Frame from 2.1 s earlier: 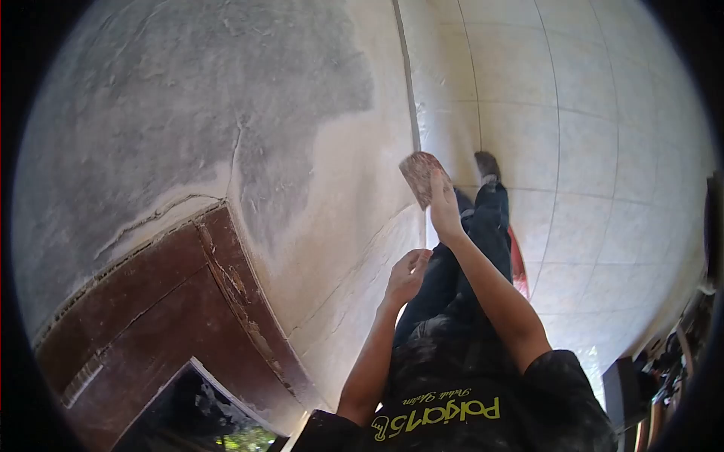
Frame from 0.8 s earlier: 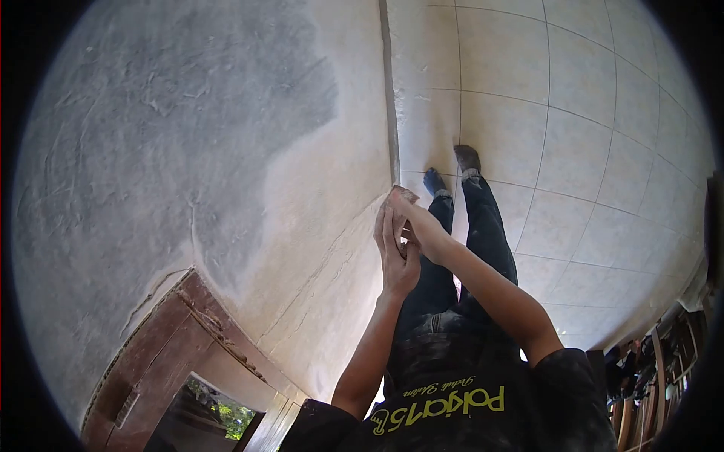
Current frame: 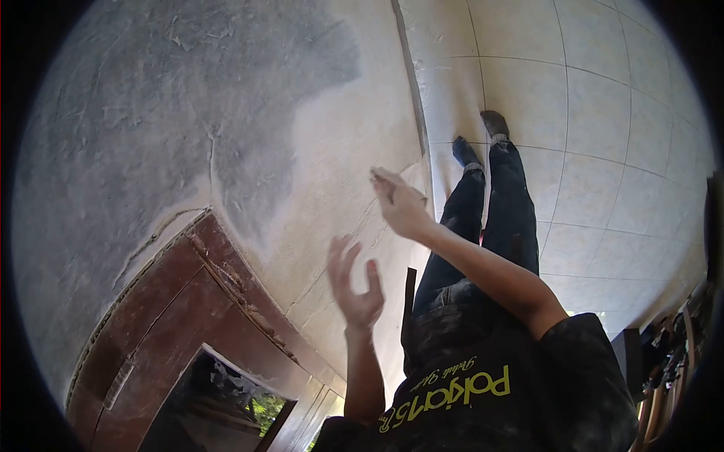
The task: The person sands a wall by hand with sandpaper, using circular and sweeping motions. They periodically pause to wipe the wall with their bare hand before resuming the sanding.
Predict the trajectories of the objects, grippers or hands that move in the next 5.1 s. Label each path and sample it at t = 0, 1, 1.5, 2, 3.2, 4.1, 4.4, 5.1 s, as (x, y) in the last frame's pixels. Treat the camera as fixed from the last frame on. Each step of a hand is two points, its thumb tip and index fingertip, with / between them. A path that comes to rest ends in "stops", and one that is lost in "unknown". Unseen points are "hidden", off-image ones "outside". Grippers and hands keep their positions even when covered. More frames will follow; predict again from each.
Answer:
sandpaper sheet: (396, 186) (341, 237) (343, 215) (340, 220) (339, 217) (340, 211) (342, 217) (350, 202)
left hand: (373, 261)/(359, 245) (271, 388)/(262, 371) (271, 385)/(266, 374) (266, 386)/(259, 374) (260, 389)/(260, 373) stops
right hand: (378, 184)/(375, 173) (296, 240)/(299, 206) (292, 206)/(298, 184) (288, 202)/(295, 190) (289, 202)/(298, 186) (293, 190)/(299, 188) (291, 200)/(299, 188) (301, 191)/(311, 189)

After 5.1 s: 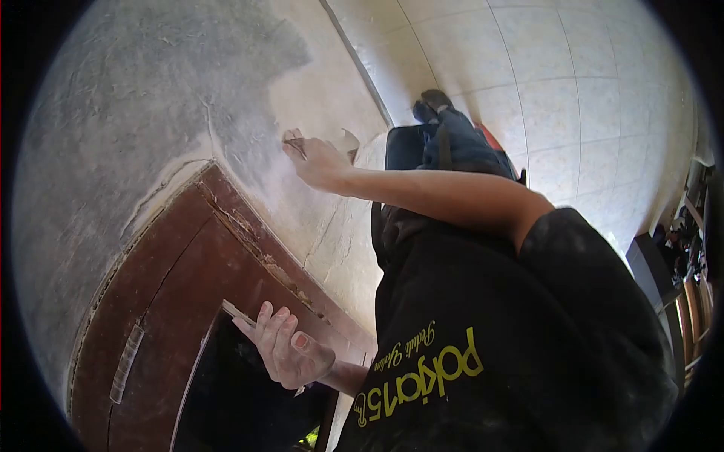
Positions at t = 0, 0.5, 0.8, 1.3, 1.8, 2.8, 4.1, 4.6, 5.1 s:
sandpaper sheet: (335, 145) (331, 144) (333, 162) (334, 161) (330, 134) (317, 155) (349, 160) (334, 131) (336, 165)
left hand: (292, 335)/(291, 318) (288, 335)/(289, 318) (288, 336)/(291, 317) (289, 338)/(291, 319) (290, 339)/(292, 319) (291, 342)/(293, 322) (321, 197)/(333, 178) (385, 184)/(355, 170) (272, 379)/(253, 362)
right hand: (289, 144)/(297, 147) (287, 140)/(294, 139) (284, 156)/(288, 131) (283, 148)/(289, 128) (283, 120)/(288, 113) (273, 133)/(277, 122) (359, 215)/(334, 203) (316, 130)/(324, 140) (287, 150)/(289, 134)

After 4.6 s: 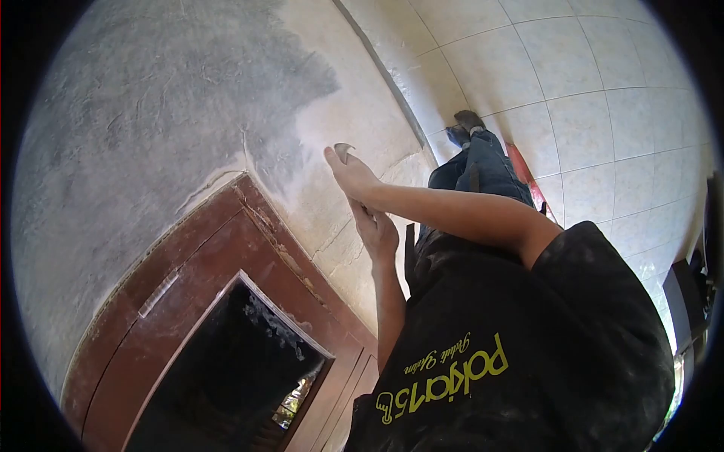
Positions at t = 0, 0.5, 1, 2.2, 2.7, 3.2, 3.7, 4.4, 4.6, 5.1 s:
sandpaper sheet: (343, 153) (347, 180) (347, 147) (345, 134) (348, 159) (346, 165) (338, 157) (337, 154) (339, 171) (342, 148)
left hand: (376, 196)/(357, 185) (257, 325)/(249, 313) (282, 306)/(275, 297) (289, 303)/(286, 292) (288, 302)/(288, 292) (289, 301)/(288, 291) (286, 300)/(286, 290) (289, 300)/(287, 291) (292, 302)/(286, 293) (290, 308)/(285, 306)
right hand: (324, 152)/(338, 160) (307, 167)/(311, 154) (307, 146)/(313, 138) (305, 128)/(311, 118) (309, 167)/(312, 147) (304, 164)/(307, 147) (294, 156)/(301, 138) (292, 150)/(299, 135) (292, 168)/(299, 156) (294, 149)/(300, 137)

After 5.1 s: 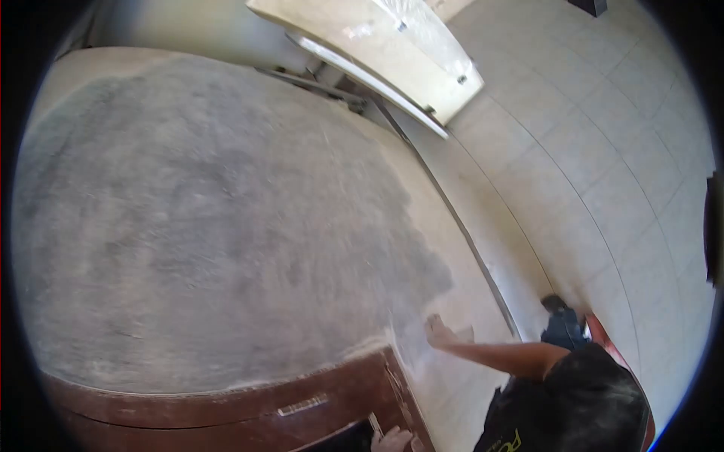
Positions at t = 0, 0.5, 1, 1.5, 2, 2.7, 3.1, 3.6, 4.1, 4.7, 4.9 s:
sandpaper sheet: (459, 336) (456, 350) (458, 339) (460, 331) (461, 344) (460, 347) (461, 330) (459, 346) (458, 320) (459, 336) (458, 313)
right hand: (423, 332)/(426, 324) (422, 338)/(428, 329) (430, 326)/(435, 318) (429, 325)/(432, 318) (431, 340)/(434, 331) (426, 338)/(432, 329) (429, 321)/(435, 318) (426, 336)/(435, 326) (429, 311)/(432, 308) (430, 334)/(432, 323) (430, 305)/(436, 301)

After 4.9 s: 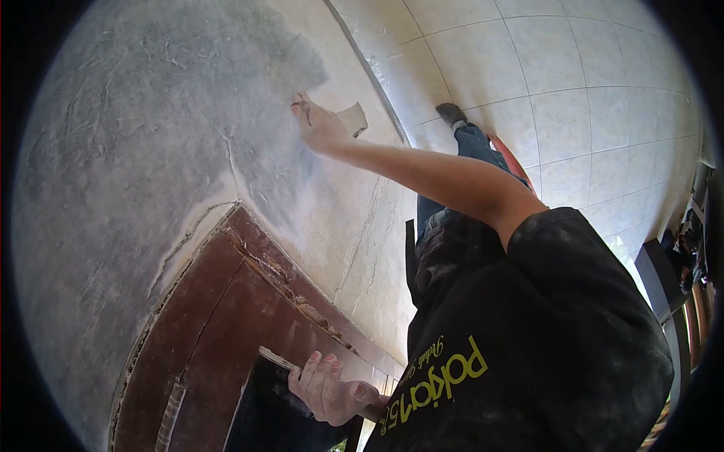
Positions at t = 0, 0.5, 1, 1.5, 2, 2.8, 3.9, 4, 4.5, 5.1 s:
sandpaper sheet: (346, 120) (352, 146) (352, 138) (345, 115) (352, 163) (346, 145) (350, 166) (348, 152) (348, 143) (348, 131)
right hand: (298, 111)/(307, 103) (302, 149)/(308, 125) (302, 132)/(301, 123) (293, 107)/(302, 105) (300, 156)/(298, 144) (294, 135)/(295, 136) (304, 170)/(303, 142) (295, 142)/(300, 117) (293, 133)/(302, 110) (298, 128)/(305, 107)

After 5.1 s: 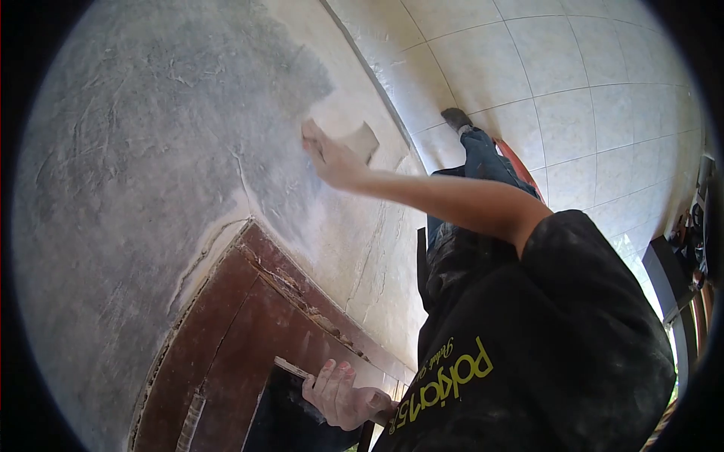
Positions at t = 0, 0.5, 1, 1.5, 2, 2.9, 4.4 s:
sandpaper sheet: (355, 144) (357, 153) (357, 164) (354, 160) (342, 200) (332, 206) (421, 186)
left hand: (370, 393)/(347, 369) (372, 393)/(348, 369) (373, 394)/(348, 370) (373, 395)/(347, 370) (370, 391)/(350, 371) (367, 386)/(351, 374) (436, 236)/(416, 208)
right hand: (306, 142)/(312, 120) (303, 137)/(314, 121) (298, 139)/(308, 125) (295, 143)/(305, 124) (278, 184)/(284, 153) (278, 250)/(254, 209) (406, 192)/(416, 179)

